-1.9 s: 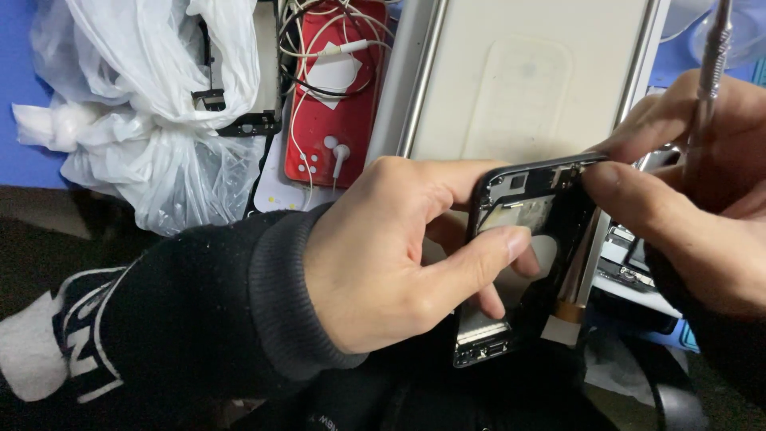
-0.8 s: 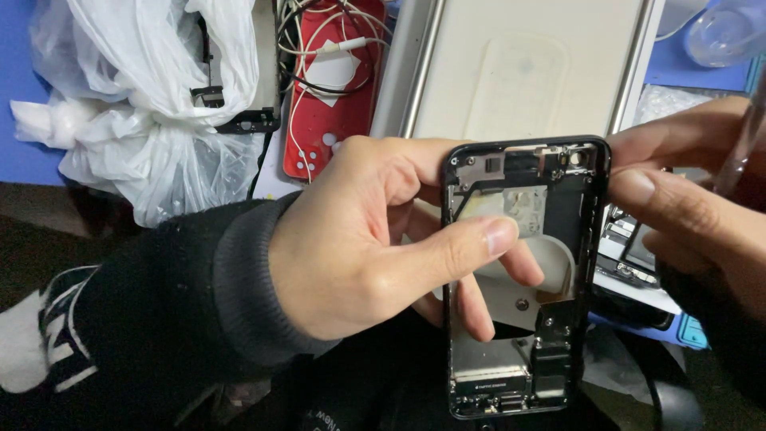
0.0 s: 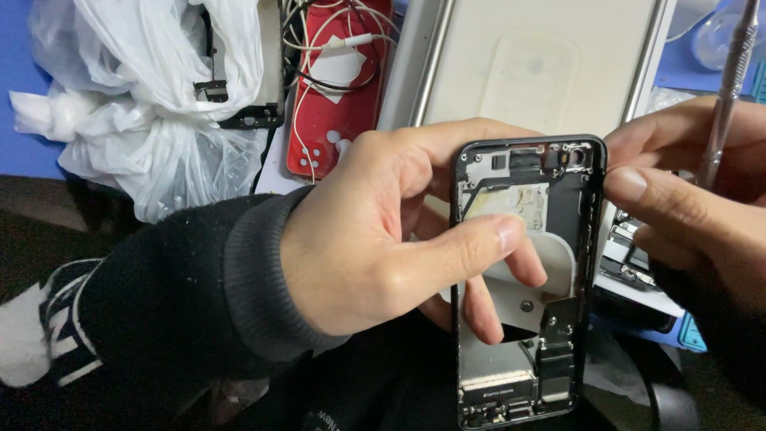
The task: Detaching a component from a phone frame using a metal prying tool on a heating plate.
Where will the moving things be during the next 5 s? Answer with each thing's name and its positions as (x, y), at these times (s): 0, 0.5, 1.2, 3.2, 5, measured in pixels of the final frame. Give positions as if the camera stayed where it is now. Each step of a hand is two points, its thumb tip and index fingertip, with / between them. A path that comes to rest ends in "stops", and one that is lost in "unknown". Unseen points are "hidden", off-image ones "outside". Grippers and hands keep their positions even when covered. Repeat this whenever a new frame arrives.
black phone frame with round cutout: (524, 281) (523, 279) (501, 246) (528, 239) (531, 266)
metal prying tool: (726, 96) (731, 93) (727, 112) hidden hidden
left hand: (507, 230)/(561, 164) (503, 231)/(556, 181) (505, 222)/(544, 202) (475, 304)/(518, 183) (480, 295)/(553, 193)
right hand: (612, 178)/(613, 162) (614, 184)/(624, 171) (606, 206)/(617, 186) unknown

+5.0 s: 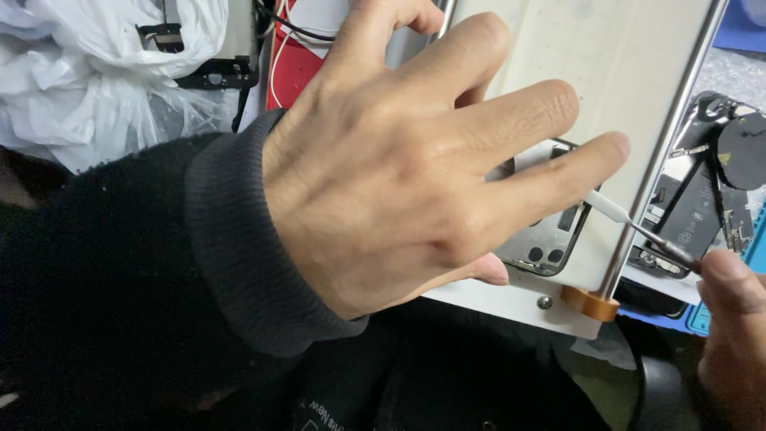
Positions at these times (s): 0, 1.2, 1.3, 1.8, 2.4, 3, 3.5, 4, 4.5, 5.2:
black phone frame with round cutout: (527, 233) (490, 234) (489, 235) (497, 236) (496, 234) (521, 248) (525, 245) (530, 245) (532, 241) (536, 237)
metal prying tool: hidden (658, 244) (665, 248) (630, 251) (629, 246) (612, 249) (609, 246) (624, 243) (632, 235) (629, 237)
left hand: (469, 270)/(551, 146) (464, 301)/(526, 182) (460, 303)/(524, 182) (457, 306)/(526, 180) (480, 307)/(516, 186) (433, 187)/(422, 174) (441, 206)/(438, 159) (404, 193)/(430, 156) (401, 172)/(419, 141) (403, 161)/(419, 136)

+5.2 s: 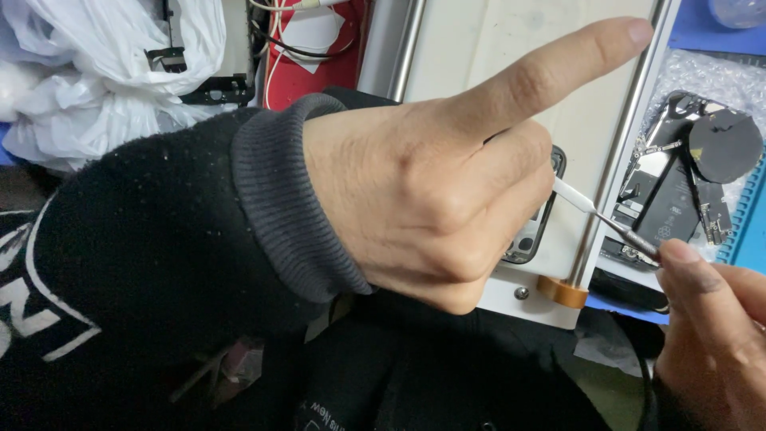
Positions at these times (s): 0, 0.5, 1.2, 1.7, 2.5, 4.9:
black phone frame with round cutout: (530, 233) (525, 232) (512, 229) (504, 229) (504, 229) (488, 172)
metal prying tool: (632, 237) (627, 236) (619, 233) (612, 236) (618, 234) hidden
left hand: (399, 159)/(415, 134) (415, 173)/(431, 152) (452, 186)/(427, 132) (458, 198)/(430, 142) (426, 157)/(432, 139) (519, 314)/(556, 288)
right hand: (666, 297)/(680, 274) (664, 292)/(674, 269) (657, 286)/(660, 261) (647, 291)/(643, 262) (651, 287)/(653, 259) (733, 343)/(710, 326)

